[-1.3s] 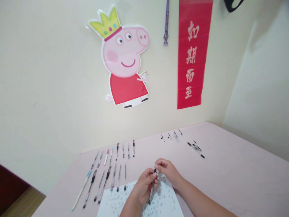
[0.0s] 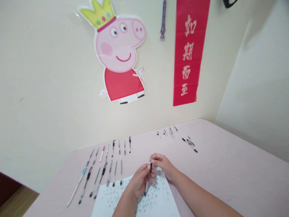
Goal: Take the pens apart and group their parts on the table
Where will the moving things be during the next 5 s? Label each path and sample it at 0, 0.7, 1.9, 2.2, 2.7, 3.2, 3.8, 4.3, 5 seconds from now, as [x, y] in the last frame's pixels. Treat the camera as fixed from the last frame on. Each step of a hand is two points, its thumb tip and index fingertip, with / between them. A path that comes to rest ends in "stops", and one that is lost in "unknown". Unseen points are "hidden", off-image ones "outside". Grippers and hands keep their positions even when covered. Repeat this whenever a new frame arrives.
clear pen with black grip: [148, 179] [148, 179] [148, 180] [148, 180] [148, 179] [148, 177] [149, 179] [149, 182] [153, 171]
thin black ink refill: hidden hidden hidden hidden hidden [150, 158] [153, 160] [166, 146] [165, 169]
left hand: [152, 165]/[153, 168] [152, 165]/[153, 168] [152, 165]/[154, 168] [152, 165]/[154, 168] [152, 165]/[154, 169] [149, 163]/[153, 166] [152, 165]/[155, 169] [153, 167]/[156, 172] [147, 161]/[147, 164]
right hand: [151, 161]/[150, 162] [151, 161]/[151, 161] [151, 162]/[151, 162] [151, 161]/[151, 161] [152, 158]/[152, 159] [155, 156]/[154, 155] [152, 156]/[154, 160] [169, 139]/[169, 141] [159, 157]/[158, 158]

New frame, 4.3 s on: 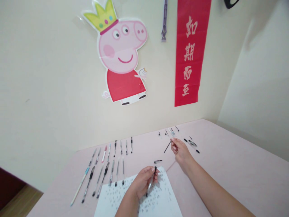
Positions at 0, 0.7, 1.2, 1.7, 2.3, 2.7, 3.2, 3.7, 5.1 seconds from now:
clear pen with black grip: [151, 182] [155, 171] [155, 172] [154, 172] [155, 170] [155, 169] [154, 168] [155, 167] [150, 139]
thin black ink refill: [168, 146] [167, 169] hidden hidden [162, 157] [159, 156] [154, 156] [153, 156] hidden
left hand: [155, 167]/[158, 172] [149, 161]/[149, 164] [148, 161]/[148, 165] [148, 161]/[147, 164] [148, 161]/[149, 164] [149, 161]/[149, 164] [151, 162]/[149, 166] [146, 160]/[144, 157] [150, 162]/[149, 161]
right hand: [171, 139]/[171, 142] [161, 157]/[159, 159] [156, 166]/[154, 167] [160, 167]/[156, 164] [165, 157]/[166, 156] [166, 159]/[165, 161] [156, 167]/[155, 164] [157, 169]/[153, 160] [152, 141]/[149, 137]

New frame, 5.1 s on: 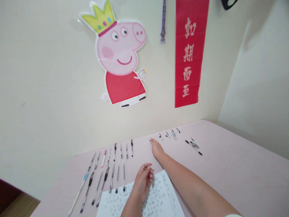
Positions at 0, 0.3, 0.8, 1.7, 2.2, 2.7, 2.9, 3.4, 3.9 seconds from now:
right hand: [153, 143]/[150, 139] [153, 140]/[151, 136] [154, 140]/[151, 136] [158, 149]/[154, 142] [154, 153]/[153, 146] [154, 153]/[152, 147] [153, 153]/[152, 147] [152, 150]/[151, 147] [151, 148]/[151, 146]

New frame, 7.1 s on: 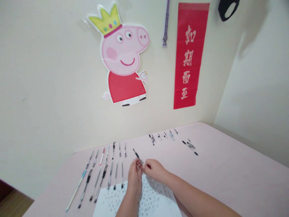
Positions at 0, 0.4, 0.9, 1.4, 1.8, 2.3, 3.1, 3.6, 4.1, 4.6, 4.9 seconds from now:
clear pen with black grip: [139, 159] [140, 168] [146, 177] [148, 182] [146, 183] [145, 184] [148, 184] [149, 183] [148, 179] [149, 178] [149, 181]
clear pen cap with black clip: [135, 151] [134, 159] [144, 159] [149, 163] [148, 163] [148, 164] [150, 161] [154, 158] [154, 160] [154, 159] hidden
left hand: [137, 160]/[138, 160] [137, 162]/[138, 160] [147, 162]/[147, 162] [151, 164]/[152, 170] [150, 165]/[150, 171] [150, 165]/[149, 170] [150, 164]/[152, 168] [150, 166]/[150, 168] [149, 166]/[147, 163] [151, 166]/[148, 165] [152, 167]/[150, 169]
right hand: [145, 167]/[145, 171] [145, 178]/[146, 184] [149, 162]/[150, 165] [149, 161]/[150, 166] [148, 161]/[150, 166] [148, 161]/[150, 166] [151, 158]/[150, 161] [154, 159]/[151, 158] [155, 161]/[152, 161] [152, 159]/[150, 159] [149, 163]/[151, 166]

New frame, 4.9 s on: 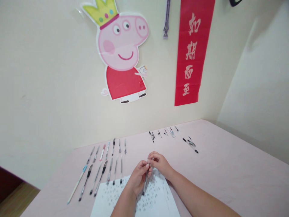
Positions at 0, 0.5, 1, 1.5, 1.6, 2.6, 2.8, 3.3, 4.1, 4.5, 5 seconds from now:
clear pen with black grip: [146, 179] [146, 179] [146, 180] [146, 179] [146, 179] [146, 179] [146, 179] [146, 179] [145, 175] [143, 172] [145, 174]
thin black ink refill: hidden hidden hidden hidden hidden hidden hidden [149, 160] [146, 156] [143, 155] [147, 157]
left hand: [150, 164]/[148, 166] [150, 163]/[149, 166] [150, 164]/[150, 166] [150, 163]/[150, 166] [150, 163]/[150, 166] [149, 163]/[151, 166] [149, 162]/[151, 166] [149, 163]/[151, 166] [148, 162]/[149, 161] [145, 160]/[144, 159] [148, 162]/[147, 161]
right hand: [148, 160]/[149, 163] [149, 161]/[148, 162] [148, 161]/[148, 162] [149, 162]/[149, 162] [149, 162]/[148, 161] [149, 161]/[147, 161] [149, 160]/[147, 160] [154, 152]/[152, 153] [151, 164]/[149, 166] [152, 161]/[146, 157] [151, 160]/[145, 156]

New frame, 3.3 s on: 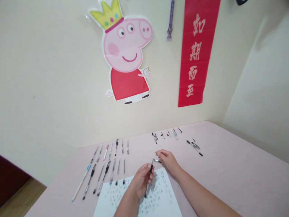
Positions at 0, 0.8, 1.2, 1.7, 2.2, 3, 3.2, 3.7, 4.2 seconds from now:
clear pen with black grip: [149, 180] [148, 176] [146, 173] [148, 176] [149, 178] [147, 174] [149, 175] [151, 173] [152, 171]
thin black ink refill: [152, 162] [149, 158] [146, 156] [150, 158] [156, 153] [164, 145] [159, 151] [157, 156] [156, 158]
left hand: [152, 165]/[153, 168] [151, 164]/[151, 163] [148, 162]/[147, 160] [151, 164]/[150, 162] [154, 166]/[153, 164] [149, 162]/[149, 161] stops
right hand: [157, 153]/[155, 154] [154, 166]/[152, 168] [154, 162]/[149, 159] [154, 161]/[148, 157] [160, 153]/[158, 145] [163, 150]/[163, 142] [160, 153]/[158, 150] [160, 157]/[155, 158] [155, 161]/[152, 161]

